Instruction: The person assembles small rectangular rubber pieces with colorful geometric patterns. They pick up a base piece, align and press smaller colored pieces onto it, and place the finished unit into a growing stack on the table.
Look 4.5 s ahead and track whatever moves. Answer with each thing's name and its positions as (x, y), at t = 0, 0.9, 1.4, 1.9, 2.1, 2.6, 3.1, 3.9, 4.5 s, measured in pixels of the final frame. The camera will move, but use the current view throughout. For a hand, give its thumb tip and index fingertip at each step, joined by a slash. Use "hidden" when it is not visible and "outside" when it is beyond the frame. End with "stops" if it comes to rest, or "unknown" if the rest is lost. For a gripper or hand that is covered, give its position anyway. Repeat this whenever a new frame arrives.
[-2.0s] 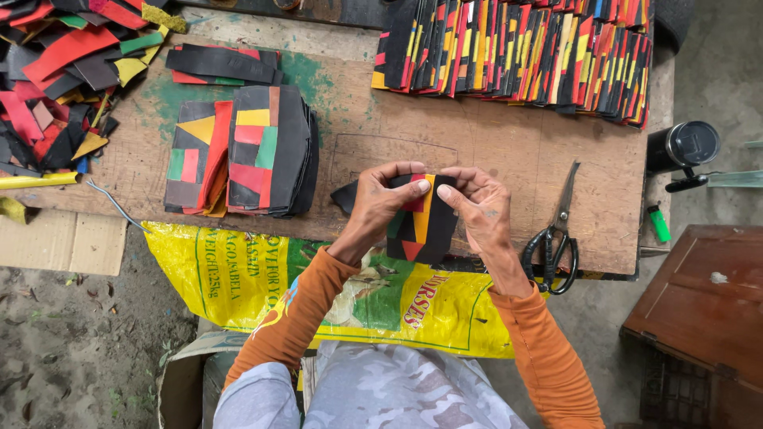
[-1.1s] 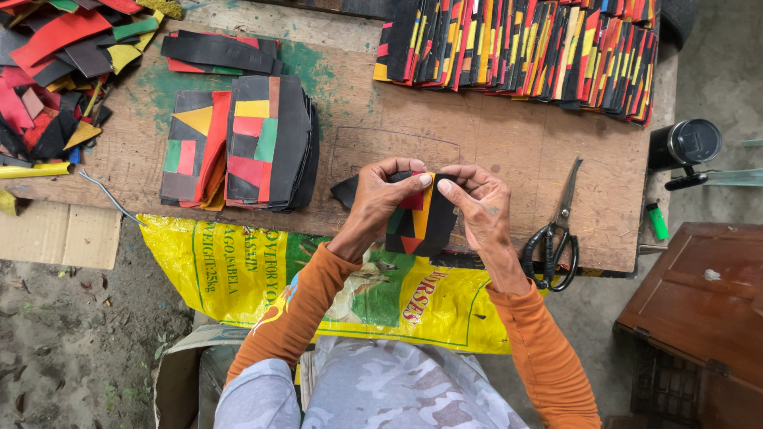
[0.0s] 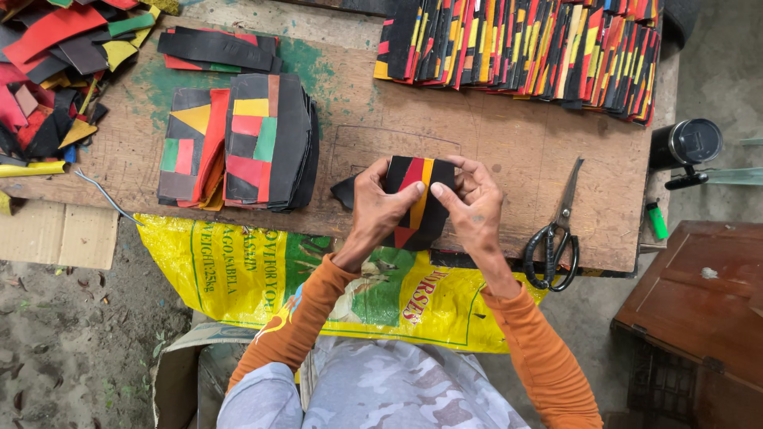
patchwork rubber panel with red triangles and yellow stripe: (420, 203) (424, 190) (429, 189) (444, 168) (448, 167) (451, 176) (467, 163) (465, 168) (463, 170)
small black triangular rubber scrap: (345, 192) (345, 192) (345, 192) (370, 179) (375, 179) (387, 189) hidden hidden hidden
left hand: (421, 183)/(413, 171) (433, 185)/(417, 152) (433, 206)/(419, 167) (370, 194)/(366, 165) (374, 192)/(368, 175) (393, 195)/(389, 190) (443, 161)/(434, 167) (432, 178)/(427, 177) (436, 174)/(432, 169)
right hand: (436, 188)/(450, 160) (443, 191)/(454, 169) (435, 208)/(443, 190) (433, 194)/(445, 164) (433, 188)/(450, 158) (459, 182)/(458, 151) (452, 180)/(456, 168) (445, 187)/(449, 174) (444, 188)/(447, 175)

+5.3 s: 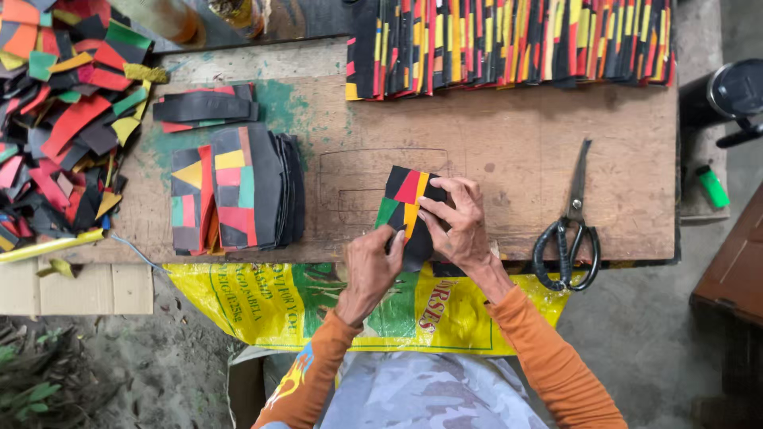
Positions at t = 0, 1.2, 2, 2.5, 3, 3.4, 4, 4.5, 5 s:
patchwork rubber panel with red triangles and yellow stripe: (409, 214) (404, 219) (391, 224) (391, 224) (401, 223) (406, 221) (404, 227) stops
small black triangular rubber scrap: hidden hidden (360, 249) (343, 239) hidden hidden hidden hidden hidden
left hand: (403, 225)/(393, 234) (390, 264)/(382, 266) (378, 242)/(372, 250) (356, 230)/(352, 237) (394, 188)/(388, 195) (398, 187)/(391, 193) (399, 187)/(392, 194) (399, 191)/(388, 201) (399, 192)/(389, 201)
right hand: (424, 214)/(424, 201) (422, 207)/(426, 175) (409, 270)/(416, 251) (432, 272)/(432, 254) (408, 207)/(409, 198) stops

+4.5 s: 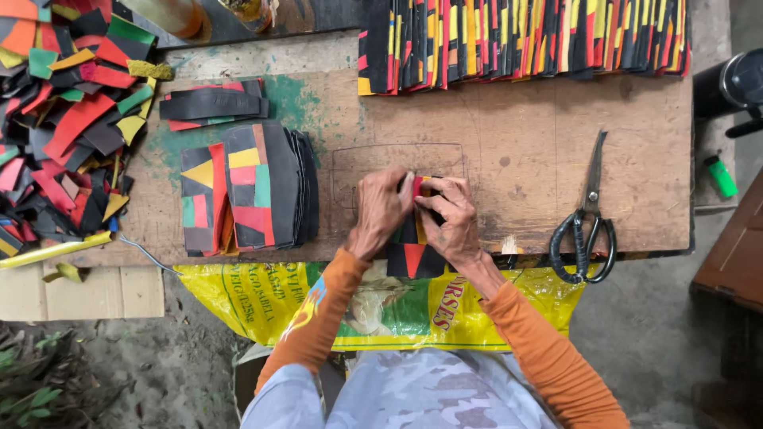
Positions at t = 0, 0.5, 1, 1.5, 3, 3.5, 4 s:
small black triangular rubber scrap: hidden hidden (359, 203) (382, 210) hidden (354, 267) hidden
left hand: (406, 187)/(395, 197) (406, 188)/(396, 198) (369, 191)/(363, 198) (395, 208)/(388, 216) (419, 226)/(409, 234) (369, 248)/(365, 262) (403, 221)/(394, 232)
right hand: (419, 210)/(417, 201) (417, 205)/(418, 198) (390, 294)/(379, 261) (419, 277)/(414, 267) (434, 229)/(431, 222) (411, 224)/(414, 223) (442, 204)/(439, 202)

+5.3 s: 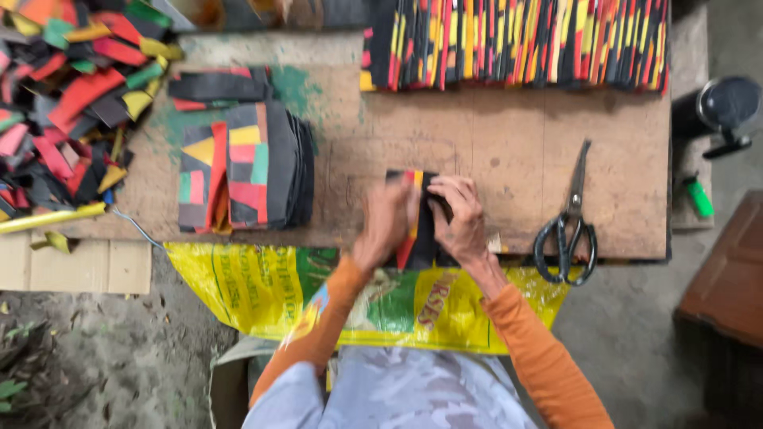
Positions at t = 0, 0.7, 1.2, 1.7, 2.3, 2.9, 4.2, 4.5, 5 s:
patchwork rubber panel with red triangles and yellow stripe: (417, 219) (411, 221) (350, 178) (268, 173) (254, 169) stops
narrow patchwork rubber piece with yellow ends: (367, 61) (367, 61) (367, 61) (367, 61) (367, 61) (366, 38) (361, 14) (368, 71) (403, 186)
black tapered rubber strip: (381, 45) (381, 45) (381, 45) (381, 45) (381, 45) (377, 26) (378, 23) (358, 47) (406, 180)
left hand: (421, 186)/(409, 197) (377, 216)/(371, 222) (320, 192)/(309, 207) (251, 166)/(240, 172) (368, 175)/(356, 143) (381, 85)/(381, 60) (338, 14)/(342, 8) (360, 127)/(361, 100) (410, 245)/(405, 212)
right hand: (435, 198)/(435, 186) (435, 230)/(437, 201) (447, 218)/(450, 197) (450, 226)/(449, 209) (447, 209)/(445, 193) (417, 64)/(398, 53) (396, 86)/(392, 45) (406, 81)/(396, 44) (419, 221)/(424, 194)

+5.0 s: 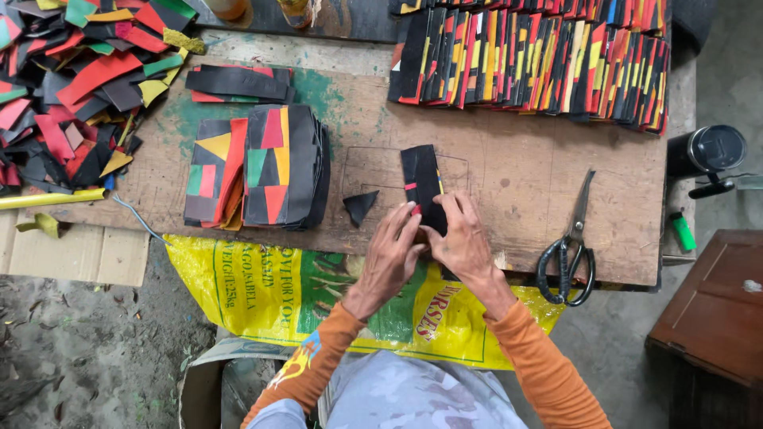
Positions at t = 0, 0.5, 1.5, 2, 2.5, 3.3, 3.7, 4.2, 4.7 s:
narrow patchwork rubber piece with yellow ends: (415, 194) (424, 199) (404, 183) (399, 187) (399, 187) (401, 193) (398, 191) (412, 167) (423, 160)
black tapered rubber strip: (424, 185) (492, 181) (479, 192) (482, 180) (481, 177) (482, 176) (488, 168) (469, 165) (445, 166)
left hand: (418, 252)/(417, 218) (422, 242)/(421, 216) (394, 152)/(388, 150) (450, 194)/(445, 179) (452, 203)/(442, 184) (406, 231)/(398, 195) (411, 221)/(392, 192) (417, 193)/(416, 169) (425, 201)/(427, 158)
right hand: (429, 228)/(437, 202) (507, 198)/(521, 184) (475, 224)/(477, 205) (467, 219)/(472, 199) (463, 222)/(466, 199) (484, 201)/(481, 179) (477, 214)/(486, 185) (474, 206)/(483, 171) (466, 206)/(471, 168)

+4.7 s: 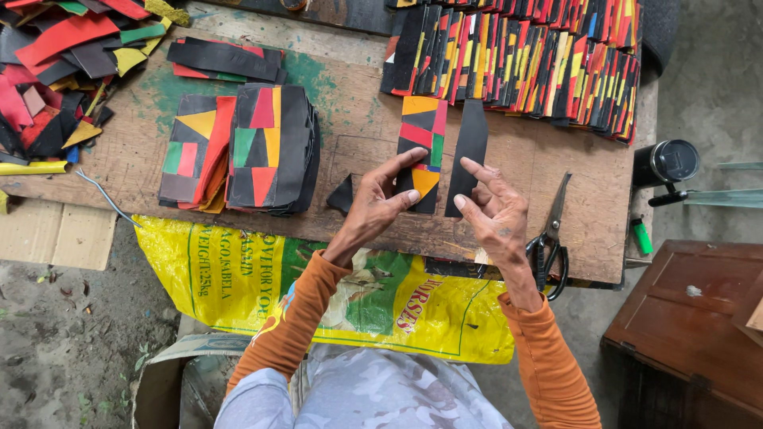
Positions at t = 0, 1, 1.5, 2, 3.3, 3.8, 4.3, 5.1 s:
right hand: (459, 201)/(466, 164) (449, 204)/(461, 159) (449, 204)/(460, 159) (451, 210)/(462, 158) (448, 213)/(460, 158) (447, 210)/(461, 158) (446, 211)/(462, 157) (442, 215)/(462, 163)

